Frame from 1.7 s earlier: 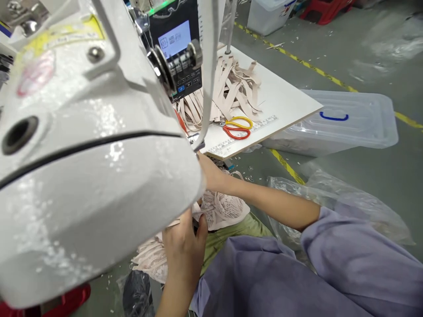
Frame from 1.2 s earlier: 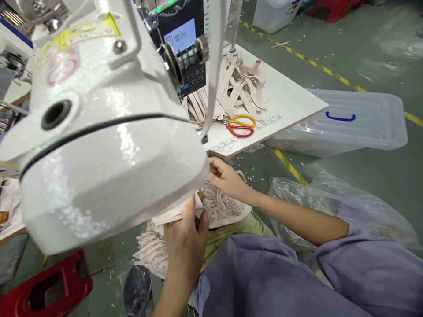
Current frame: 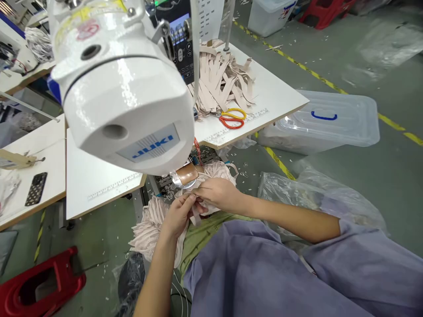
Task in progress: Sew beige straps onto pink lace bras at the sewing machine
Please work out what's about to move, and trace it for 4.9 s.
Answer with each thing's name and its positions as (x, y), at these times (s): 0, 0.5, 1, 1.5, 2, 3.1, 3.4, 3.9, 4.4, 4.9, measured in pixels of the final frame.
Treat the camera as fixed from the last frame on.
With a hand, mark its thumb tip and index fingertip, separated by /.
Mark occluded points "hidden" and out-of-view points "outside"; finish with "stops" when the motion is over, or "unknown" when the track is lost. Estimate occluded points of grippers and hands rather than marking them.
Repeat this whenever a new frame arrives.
scissors with red and yellow handles: (229, 117) (229, 117) (223, 117) (222, 202) (224, 205) (227, 131) (232, 112) stops
pink lace bra: (202, 201) (204, 199) (203, 192) (197, 200) (193, 203) (195, 199) (200, 206) (204, 210) (193, 185) (193, 186)
left hand: (195, 193)/(199, 206) (192, 196)/(199, 208) (181, 195)/(185, 202) (183, 193)/(187, 204) (179, 197)/(180, 211) (180, 196)/(184, 207) (193, 203)/(196, 215) (191, 231)/(208, 198) (203, 198)/(188, 177) (197, 193)/(184, 176)
right hand: (199, 195)/(193, 195) (197, 200)/(193, 200) (229, 116)/(229, 112) (227, 212)/(218, 199) (226, 213)/(219, 200) (222, 152)/(221, 139) (204, 199)/(201, 200) (205, 187)/(203, 197) (188, 158)/(190, 158) unknown

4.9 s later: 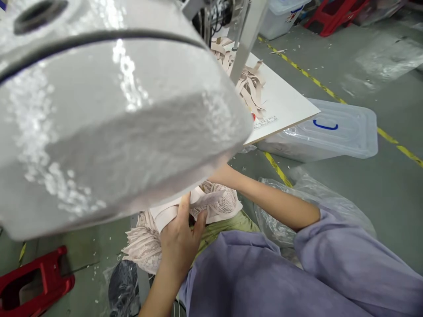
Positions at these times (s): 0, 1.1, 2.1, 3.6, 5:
pink lace bra: (198, 203) (193, 200) (200, 207) (154, 245) hidden
pink lace bra: hidden hidden hidden (202, 208) (253, 201)
left hand: (203, 212)/(187, 190) (200, 214)/(177, 190) (242, 237)/(222, 204) (150, 277)/(154, 293) (229, 199)/(228, 184)

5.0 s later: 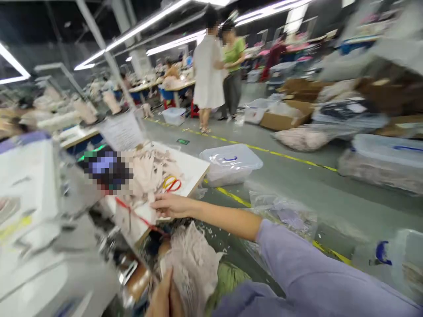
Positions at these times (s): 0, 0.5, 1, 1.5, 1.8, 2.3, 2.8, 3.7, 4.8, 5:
pink lace bra: (190, 266) (166, 309) outside outside (155, 316) (158, 312) (157, 301) (158, 299) (155, 296) (158, 295)
beige strap: (152, 204) (141, 266) (142, 283) hidden hidden hidden (144, 268) (138, 269) hidden hidden
left hand: (171, 277)/(170, 260) (137, 314)/(134, 289) (138, 307)/(148, 298) (133, 298)/(139, 286) (133, 296)/(139, 286) (133, 298)/(139, 286) (128, 312)/(134, 297) (133, 314)/(131, 294) (129, 303)/(132, 288) (131, 305)/(133, 292)
right hand: (150, 205)/(157, 209) (134, 264)/(140, 263) (130, 259)/(129, 260) (129, 260)/(121, 266) (127, 260)/(123, 266) (127, 262)/(128, 261) (126, 262)/(124, 258) (132, 254)/(130, 254) stops

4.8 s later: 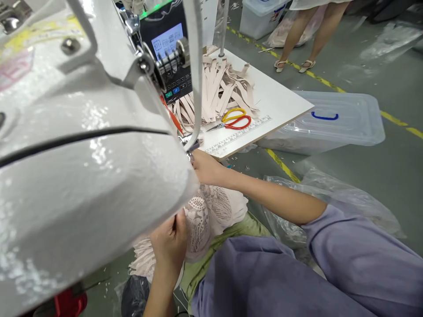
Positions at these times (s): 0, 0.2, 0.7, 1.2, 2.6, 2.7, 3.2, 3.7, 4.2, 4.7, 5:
pink lace bra: (206, 216) (208, 216) (202, 215) (204, 213) (223, 212) (226, 217) (220, 237) (220, 239) (219, 252) (225, 242) (224, 249)
beige strap: hidden hidden (189, 188) (185, 186) (270, 166) (275, 165) (209, 232) (214, 232) (215, 245) (206, 243) (207, 240)
left hand: (180, 210)/(181, 198) (181, 211)/(181, 201) (170, 212)/(163, 208) (176, 208)/(172, 208) (175, 231)/(173, 230) (169, 226)/(165, 222) (200, 238)/(204, 230) (203, 240)/(204, 245) (200, 246)/(203, 244) (198, 237)/(201, 241) (198, 233)/(201, 232)

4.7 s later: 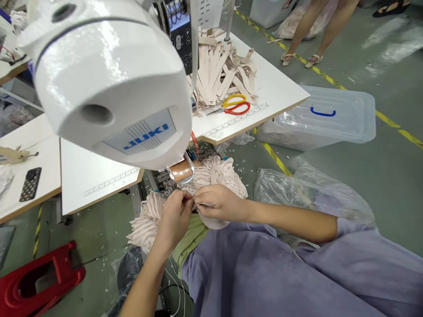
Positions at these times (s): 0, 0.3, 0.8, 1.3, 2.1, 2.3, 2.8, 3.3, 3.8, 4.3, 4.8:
pink lace bra: (213, 204) (212, 207) (213, 203) (215, 202) (210, 201) (207, 192) (200, 192) (199, 187) (205, 181) stops
beige strap: (197, 205) (197, 201) (198, 192) (207, 187) (203, 186) (187, 169) (188, 169) (190, 170) hidden hidden hidden
left hand: (190, 200)/(193, 203) (190, 196)/(193, 196) (190, 196)/(194, 196) (196, 199)/(199, 198) (192, 190)/(193, 197) (179, 184)/(180, 182) (174, 185)/(180, 173) (167, 183)/(179, 172) (176, 184)/(181, 170) (176, 181)/(180, 172) (175, 181)/(177, 170)
right hand: (200, 205)/(200, 211) (199, 202)/(195, 209) (200, 193)/(196, 195) (205, 192)/(203, 197) (198, 186)/(198, 191) (189, 173)/(197, 178) (186, 168)/(184, 169) (191, 173)/(185, 162) (191, 157)/(177, 155) (186, 156)/(174, 152) (189, 156)/(178, 152)

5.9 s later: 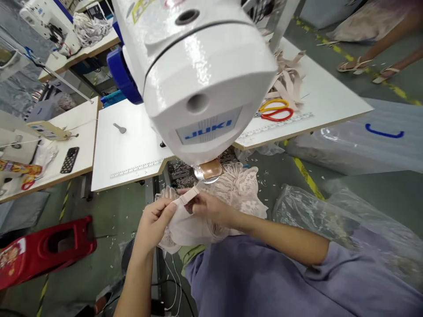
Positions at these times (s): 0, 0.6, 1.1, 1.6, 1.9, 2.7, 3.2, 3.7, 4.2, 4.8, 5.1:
scissors with red and yellow handles: (270, 112) (270, 112) (270, 112) (270, 112) (266, 108) (230, 199) (228, 202) (243, 200) (265, 110) (268, 105) (268, 105)
pink lace bra: (202, 222) (213, 208) (222, 209) (233, 204) (239, 200) (219, 208) (217, 210) (220, 207) (229, 202) (244, 205) (238, 183)
beige strap: (188, 195) (188, 187) (205, 188) (208, 182) (212, 189) (203, 189) (203, 190) (201, 196) (203, 187) (234, 163) (219, 160)
left hand: (174, 203)/(179, 210) (194, 193)/(198, 197) (201, 190)/(206, 196) (206, 186)/(205, 198) (214, 189)/(213, 199) (206, 192)/(211, 198) (204, 189)/(207, 199) (198, 188)/(201, 194) (196, 187)/(199, 185) (220, 179)/(221, 197) (211, 180)/(212, 170)
right hand: (192, 208)/(183, 200) (205, 203)/(204, 199) (208, 191)/(203, 185) (232, 168)/(223, 167) (280, 107)/(272, 102) (235, 206)/(228, 193) (235, 214)/(227, 197) (245, 204)/(238, 194) (262, 128)/(258, 121) (231, 169)/(229, 172) (218, 150)/(223, 150)

